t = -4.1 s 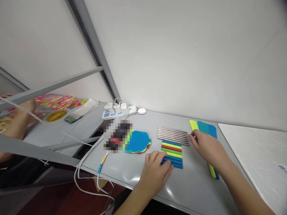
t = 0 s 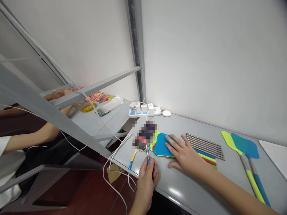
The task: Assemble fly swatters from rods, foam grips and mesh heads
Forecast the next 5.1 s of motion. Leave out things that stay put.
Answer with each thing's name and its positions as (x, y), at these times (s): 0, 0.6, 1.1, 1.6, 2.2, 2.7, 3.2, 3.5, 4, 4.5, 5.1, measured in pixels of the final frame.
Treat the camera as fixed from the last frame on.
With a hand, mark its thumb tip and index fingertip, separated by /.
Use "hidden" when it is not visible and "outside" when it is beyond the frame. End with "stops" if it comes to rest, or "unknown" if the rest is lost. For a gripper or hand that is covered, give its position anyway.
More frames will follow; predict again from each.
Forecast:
blue foam grip: (148, 162) (156, 157) (212, 164) hidden hidden hidden hidden hidden hidden hidden hidden
telescopic metal rod: (148, 152) (154, 147) (232, 158) (235, 156) (234, 163) (239, 172) (249, 182) (260, 190) (256, 190) (264, 193) (282, 197)
blue mesh swatter head: (164, 145) (188, 141) outside outside outside outside outside outside (282, 179) outside outside
left hand: (153, 158)/(156, 165) (161, 153)/(165, 161) (224, 164)/(224, 160) (221, 155)/(222, 150) (223, 161)/(223, 157) (234, 175)/(229, 174) (245, 186)/(237, 193) (258, 190)/(247, 205) (265, 195)/(256, 199) (266, 199)/(259, 210) (242, 193)/(231, 201)
right hand: (168, 164)/(165, 144) (207, 151)/(199, 146) (286, 167)/(274, 171) (280, 174)/(285, 191) (274, 176)/(275, 191) (275, 172)/(272, 184) (263, 176)/(261, 186) (269, 179)/(265, 184) (261, 182)/(257, 185) (272, 183)/(270, 190) outside

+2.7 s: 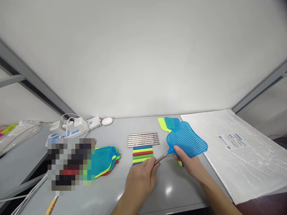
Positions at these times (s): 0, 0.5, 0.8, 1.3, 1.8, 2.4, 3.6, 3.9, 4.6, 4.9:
telescopic metal rod: (161, 158) (164, 165) (166, 170) (163, 173) (168, 171) (175, 168) (192, 202) (185, 197) outside outside
blue mesh swatter head: (187, 140) (186, 146) (183, 144) (179, 150) (187, 145) (219, 140) outside outside outside outside
left hand: (156, 165)/(156, 164) (160, 172)/(158, 181) (163, 173)/(161, 190) (166, 175)/(166, 179) (165, 179)/(165, 191) (151, 186)/(147, 198) (91, 211)/(93, 214) outside outside outside
right hand: (175, 148)/(177, 157) (171, 155)/(173, 162) (169, 158)/(172, 161) (164, 165)/(165, 167) (172, 159)/(174, 164) (188, 147)/(192, 163) (211, 180)/(215, 199) (224, 183)/(230, 208) outside (198, 211)/outside

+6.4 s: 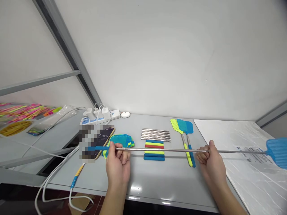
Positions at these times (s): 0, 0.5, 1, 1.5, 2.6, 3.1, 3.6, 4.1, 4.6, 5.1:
blue foam grip: (100, 148) (115, 159) (118, 175) (85, 181) (173, 159) (182, 145) (182, 144) (186, 142) stops
telescopic metal rod: (189, 150) (193, 156) (198, 166) (169, 157) (190, 143) (179, 134) (179, 136) (184, 135) stops
blue mesh swatter head: (278, 153) (277, 152) outside (261, 136) (208, 127) (175, 121) (175, 124) (179, 123) stops
lime green fly swatter: (183, 139) (183, 139) (183, 139) (183, 139) (183, 139) (183, 139) (184, 138) (188, 136) (190, 136) (192, 134)
left hand: (112, 142)/(119, 148) (106, 150)/(118, 158) (114, 164)/(126, 171) (84, 167)/(90, 178) (161, 152)/(169, 159) (184, 147)/(179, 157) (185, 148)/(181, 155) (188, 146)/(184, 152) stops
right hand: (211, 141)/(210, 157) (201, 145)/(201, 160) (194, 153)/(190, 172) (268, 149)/(236, 132) (200, 128)/(193, 129) (188, 131)/(188, 130) (191, 146)/(191, 141) (193, 147)/(190, 143) (194, 147)/(191, 143) (193, 144)/(193, 142)

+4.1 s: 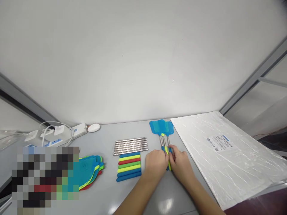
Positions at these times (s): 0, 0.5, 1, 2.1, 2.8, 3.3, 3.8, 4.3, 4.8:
blue foam grip: (163, 149) (163, 150) (164, 150) (163, 161) stops
blue foam grip: (129, 177) (129, 177) (129, 177) (130, 181) (130, 188) (116, 186) (118, 194) (120, 196) (105, 214)
telescopic metal rod: hidden hidden hidden hidden (128, 133) (149, 188) (135, 192) (140, 192) (135, 203)
lime green fly swatter: (165, 143) (166, 143) (166, 142) (158, 154) stops
left hand: (165, 153)/(163, 160) (166, 153)/(163, 159) (166, 153)/(164, 160) (125, 194)/(125, 183) (120, 194)/(125, 190) (105, 192)/(110, 196) (109, 190)/(105, 207) (110, 190)/(110, 203) (91, 192)/(113, 199)
right hand: (171, 153)/(168, 148) (171, 152)/(169, 148) (170, 151)/(170, 147) (124, 141)/(126, 142) (132, 133)/(132, 134) (161, 195)/(154, 186) (150, 191)/(140, 190) (145, 194)/(145, 191) (141, 205)/(143, 210)

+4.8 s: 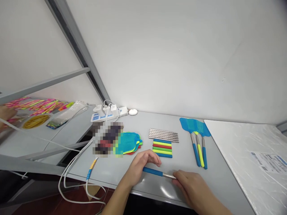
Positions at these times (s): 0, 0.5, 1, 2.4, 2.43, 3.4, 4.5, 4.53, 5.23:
blue foam grip: (152, 171) (156, 172) (159, 170) hidden hidden hidden (95, 198) (96, 197) (103, 184)
telescopic metal rod: (170, 176) (170, 174) (173, 169) hidden hidden hidden (93, 167) (94, 166) (103, 161)
blue mesh swatter head: (127, 143) (127, 143) (127, 143) (127, 143) (127, 143) (127, 143) (127, 148) (127, 148) (138, 139)
left hand: (147, 152)/(159, 163) (145, 151)/(159, 170) (162, 166)/(159, 173) (182, 166)/(186, 172) (182, 166)/(186, 172) (185, 169)/(189, 175) (91, 176)/(104, 174) (92, 176)/(105, 174) (104, 168)/(113, 169)
right hand: (176, 179)/(176, 184) (172, 175)/(176, 182) (171, 171)/(172, 167) (186, 148)/(187, 163) (186, 148)/(187, 162) (186, 160)/(189, 175) (124, 158)/(122, 149) (125, 157)/(122, 150) (145, 146)/(143, 144)

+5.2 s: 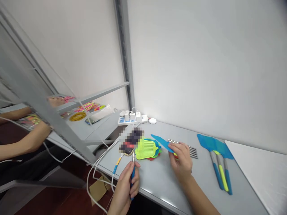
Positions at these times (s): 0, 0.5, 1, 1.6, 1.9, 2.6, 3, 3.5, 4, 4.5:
blue foam grip: (132, 176) (182, 146) (186, 155) (190, 149) (186, 166) (185, 165) (185, 165) (186, 167) (188, 165) hidden
telescopic metal rod: (134, 156) (194, 131) (199, 144) (203, 135) (197, 150) (200, 152) (200, 152) (204, 157) (202, 157) (203, 155)
blue mesh swatter head: (163, 143) (228, 129) (228, 138) (238, 134) (226, 140) (222, 143) (220, 143) (220, 144) stops
left hand: (136, 162)/(140, 165) (194, 134)/(190, 143) (195, 145)/(195, 156) (199, 137)/(204, 144) (194, 151)/(199, 162) (196, 155)/(200, 167) (196, 154)/(200, 166) (199, 160)/(203, 172) (199, 157)/(198, 167) (203, 158)/(198, 166)
right hand: (171, 150)/(170, 148) (236, 135)/(225, 146) (234, 143)/(228, 154) (243, 141)/(235, 148) (235, 144)/(227, 154) (228, 147)/(220, 154) (223, 147)/(216, 150) (213, 148)/(215, 159) (211, 149)/(215, 160) (213, 148)/(217, 163)

